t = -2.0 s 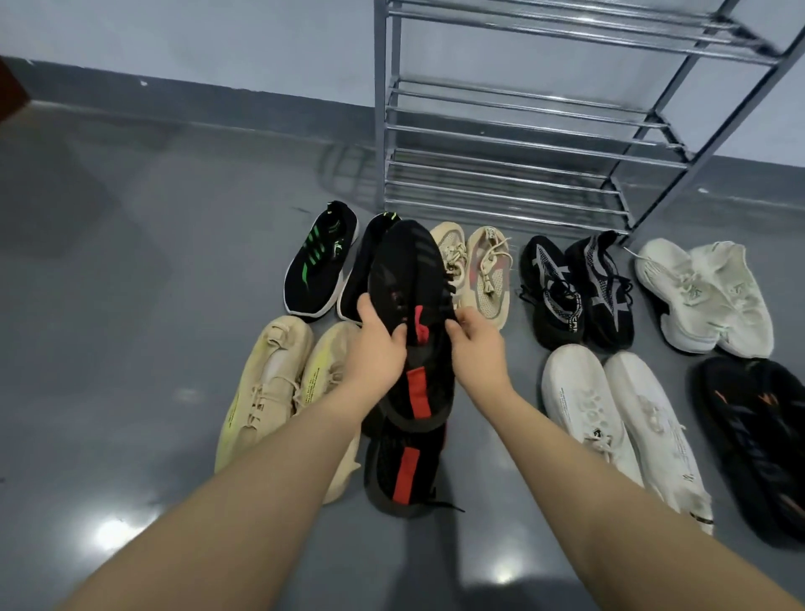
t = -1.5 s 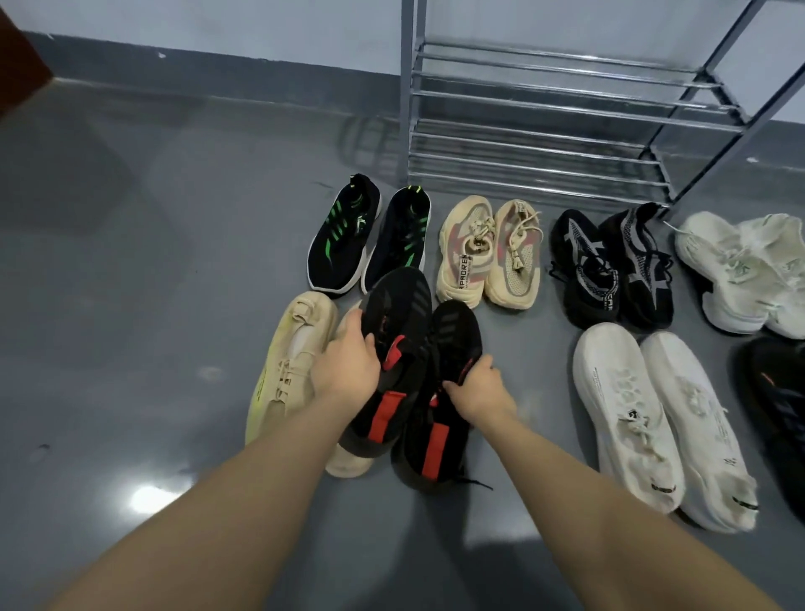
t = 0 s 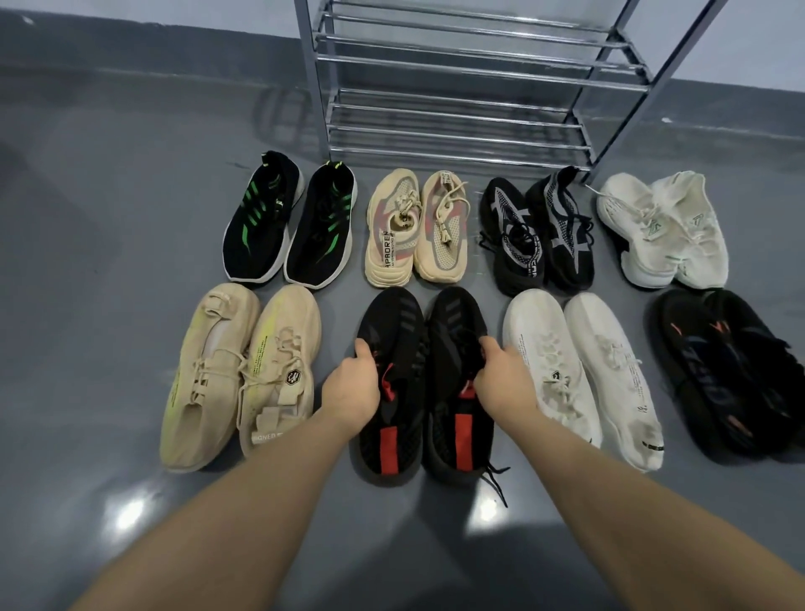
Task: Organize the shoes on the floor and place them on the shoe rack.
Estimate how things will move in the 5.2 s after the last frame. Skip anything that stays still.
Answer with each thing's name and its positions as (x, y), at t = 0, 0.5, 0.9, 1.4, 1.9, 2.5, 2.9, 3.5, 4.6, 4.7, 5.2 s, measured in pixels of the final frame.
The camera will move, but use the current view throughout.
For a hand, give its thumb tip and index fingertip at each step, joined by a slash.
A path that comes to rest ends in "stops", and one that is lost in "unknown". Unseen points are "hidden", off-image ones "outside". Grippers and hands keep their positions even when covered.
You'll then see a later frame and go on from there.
black sneaker with red stripe: (458, 382) (441, 367) stops
beige and yellow sneaker with tag: (280, 368) (280, 368) (280, 368) (278, 375) (268, 330) (275, 294) (190, 323) (159, 373) (197, 347) (215, 365) (237, 380)
beige and yellow sneaker: (209, 375) (209, 375) (209, 375) (209, 375) (209, 375) (209, 375) (209, 375) (230, 372) (298, 337) (287, 349) (308, 367)
left hand: (358, 377)/(355, 344) (338, 352)/(343, 327) (264, 362)/(249, 341) (273, 371)/(249, 340) (272, 338)/(226, 295) (261, 288)/(225, 231) (129, 319)/(119, 275) (83, 377)/(80, 330) (123, 356)/(109, 308) (140, 372)/(134, 325) (162, 394)/(161, 348)
right hand: (486, 369)/(478, 346) (409, 332)/(409, 311) (301, 338)/(318, 322) (317, 340)/(308, 319) (304, 309)/(290, 274) (303, 284)/(297, 238) (214, 292)/(207, 279) (243, 359)/(232, 345) (270, 343)/(285, 340) (266, 350)/(282, 355) (294, 370)/(305, 348)

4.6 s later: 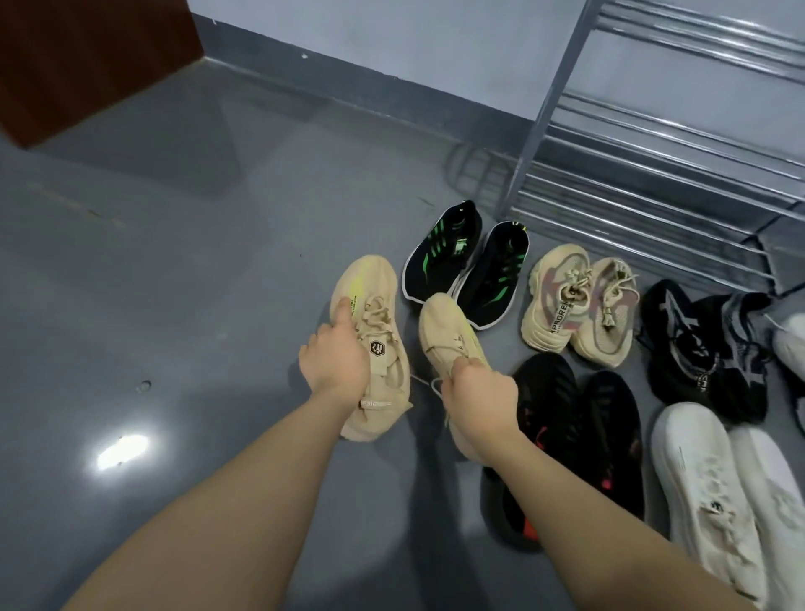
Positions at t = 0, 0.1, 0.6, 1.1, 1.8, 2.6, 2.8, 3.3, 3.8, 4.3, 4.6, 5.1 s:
beige and yellow sneaker with tag: (372, 346) (378, 367) (381, 385) (391, 379) (389, 381) stops
beige and yellow sneaker: (457, 368) (441, 375) (442, 396) (441, 402) (435, 412) (443, 402) stops
black sneaker with green stripes: (494, 273) (494, 273) (494, 273) (494, 273) (494, 273) (494, 273) (494, 273) (494, 273) (494, 273) (494, 273) (498, 267) (533, 209)
left hand: (341, 338)/(340, 295) (346, 355)/(349, 315) (347, 379)/(352, 338) (359, 358)/(373, 323) (390, 379)/(379, 348) (436, 268)/(438, 255) (448, 223)/(450, 214) (484, 203)/(481, 192) (511, 168)/(504, 161) (492, 228)/(502, 217) (498, 228)/(523, 201) (523, 182)/(538, 175)
right hand: (453, 368)/(460, 369) (446, 373)/(454, 382) (452, 398)/(463, 381) (467, 404)/(467, 360) (451, 404)/(458, 372) (503, 289)/(496, 279) (518, 254)/(512, 247) (539, 223)/(528, 224) (555, 196)/(547, 199) (502, 262)/(527, 261) (524, 258)/(522, 253) (556, 187)/(543, 183)

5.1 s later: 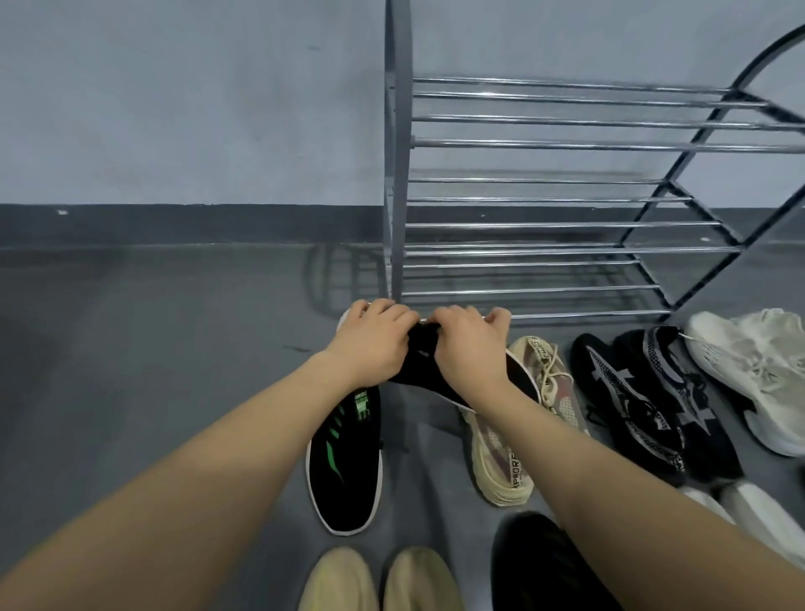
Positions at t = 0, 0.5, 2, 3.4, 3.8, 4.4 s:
black sneaker with green stripes: (434, 363) (354, 351) (309, 390) (345, 429) (342, 432) (366, 406)
black sneaker with green stripes: (346, 443) (346, 443) (389, 409) (408, 423) (408, 425) (434, 426)
beige and pink sneaker: (550, 382) (550, 382) (550, 382) (550, 382) (550, 382) (547, 402)
left hand: (407, 330)/(420, 309) (316, 333)/(318, 329) (272, 377)/(273, 383) (318, 453)/(323, 407) (354, 411)/(355, 390) (476, 394)/(471, 375)
right hand: (448, 325)/(430, 320) (365, 315)/(362, 302) (407, 408)/(378, 395) (440, 429)/(428, 402) (431, 413)/(431, 400) (540, 415)/(544, 402)

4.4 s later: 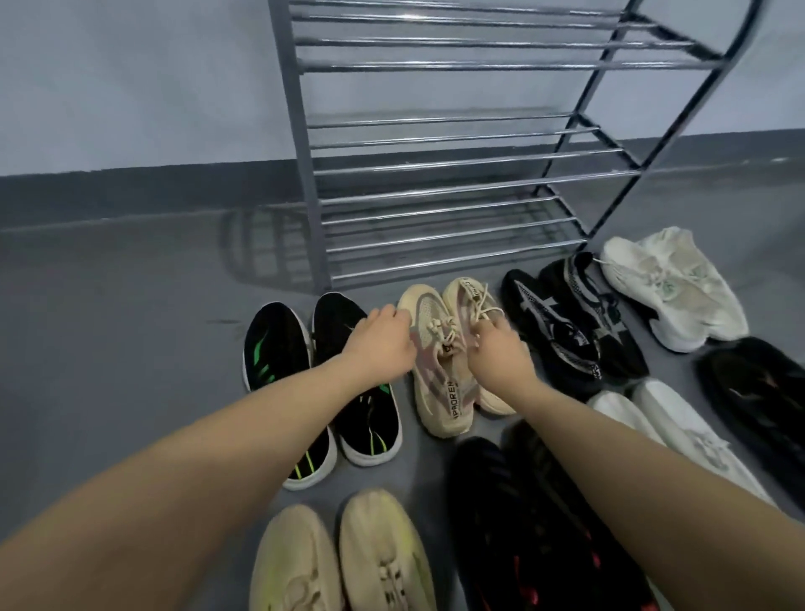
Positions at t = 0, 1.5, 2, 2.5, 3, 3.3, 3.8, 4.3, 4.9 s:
beige and pink sneaker: (482, 338) (561, 292) (527, 304) (521, 328) (521, 340) (517, 345) (530, 347) (560, 348) (560, 348)
beige and pink sneaker: (436, 359) (436, 359) (436, 359) (436, 359) (440, 359) (447, 356) (460, 354) stops
left hand: (410, 337)/(405, 320) (520, 260)/(525, 255) (491, 273)/(492, 291) (484, 307)/(486, 325) (477, 399)/(462, 381) (492, 378)/(480, 369) (520, 341)/(511, 332) (588, 323)/(578, 312) (580, 354)/(574, 333)
right hand: (473, 348)/(477, 336) (581, 283)/(580, 251) (510, 333)/(523, 323) (521, 366)/(529, 352) (510, 381)/(509, 380) (507, 381)/(506, 378) (532, 347)/(536, 335) (619, 314)/(609, 304) (601, 347)/(605, 336)

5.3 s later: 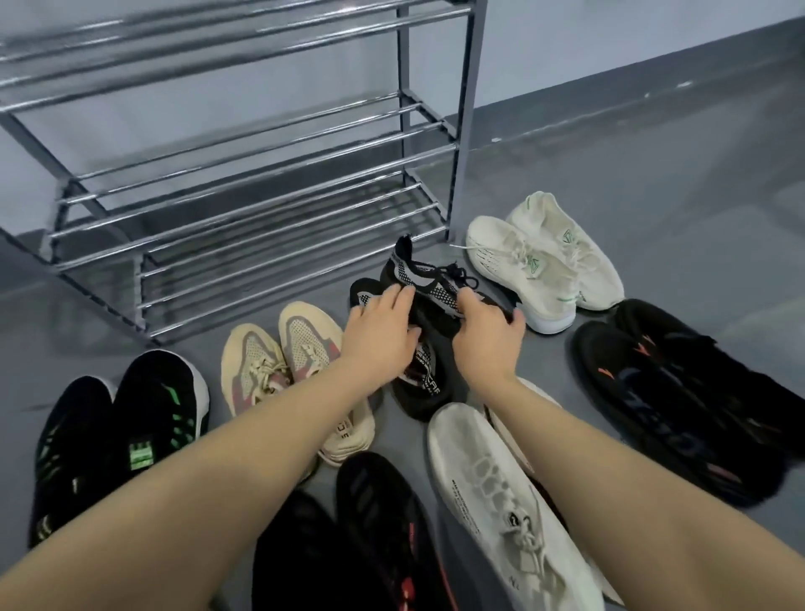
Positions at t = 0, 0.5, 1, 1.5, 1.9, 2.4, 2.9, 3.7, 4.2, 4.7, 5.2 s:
black and gray patterned sneaker: (447, 290) (328, 303) (309, 319) (304, 352) (298, 356) (384, 300) (394, 310) (393, 326) stops
black and gray patterned sneaker: (409, 355) (409, 355) (409, 355) (398, 345) (397, 342) (462, 294) (452, 290) (443, 309) (439, 309) (438, 294) (438, 294)
left hand: (420, 321)/(412, 276) (342, 316)/(349, 276) (315, 339)/(312, 322) (304, 370)/(304, 356) (279, 387)/(311, 361) (370, 362)/(386, 325) (414, 361)/(413, 331) (429, 377)/(426, 342) (430, 361)/(422, 333) (332, 301)/(339, 292) unknown
right hand: (479, 327)/(460, 308) (416, 308)/(388, 299) (396, 361)/(411, 318) (409, 352)/(397, 355) (422, 377)/(413, 361) (472, 341)/(459, 317) (484, 348)/(464, 324) (478, 360)/(459, 339) (463, 336)/(450, 313) (441, 306)/(421, 288) unknown

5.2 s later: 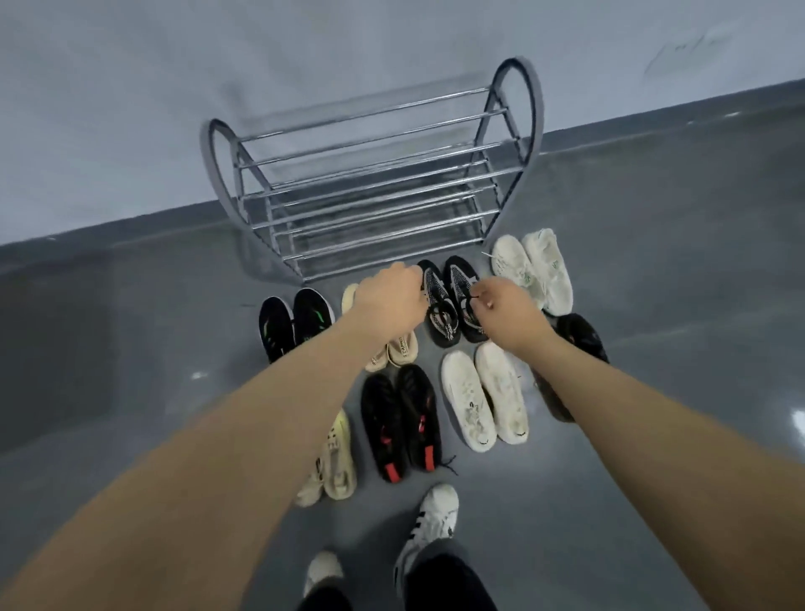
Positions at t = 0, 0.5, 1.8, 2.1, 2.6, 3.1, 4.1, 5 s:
left hand: (418, 290)/(414, 283) (394, 287)/(393, 280) (602, 241)/(587, 232) (584, 248)/(571, 243) (546, 270)/(540, 261) (551, 263)/(552, 240) (545, 272)/(546, 271) (533, 304)/(534, 298)
right hand: (477, 298)/(471, 295) (460, 282)/(448, 274) (645, 226)/(626, 224) (622, 246)/(607, 244) (563, 269)/(572, 263) (576, 258)/(568, 254) (559, 280)/(550, 277) (552, 302)/(553, 297)

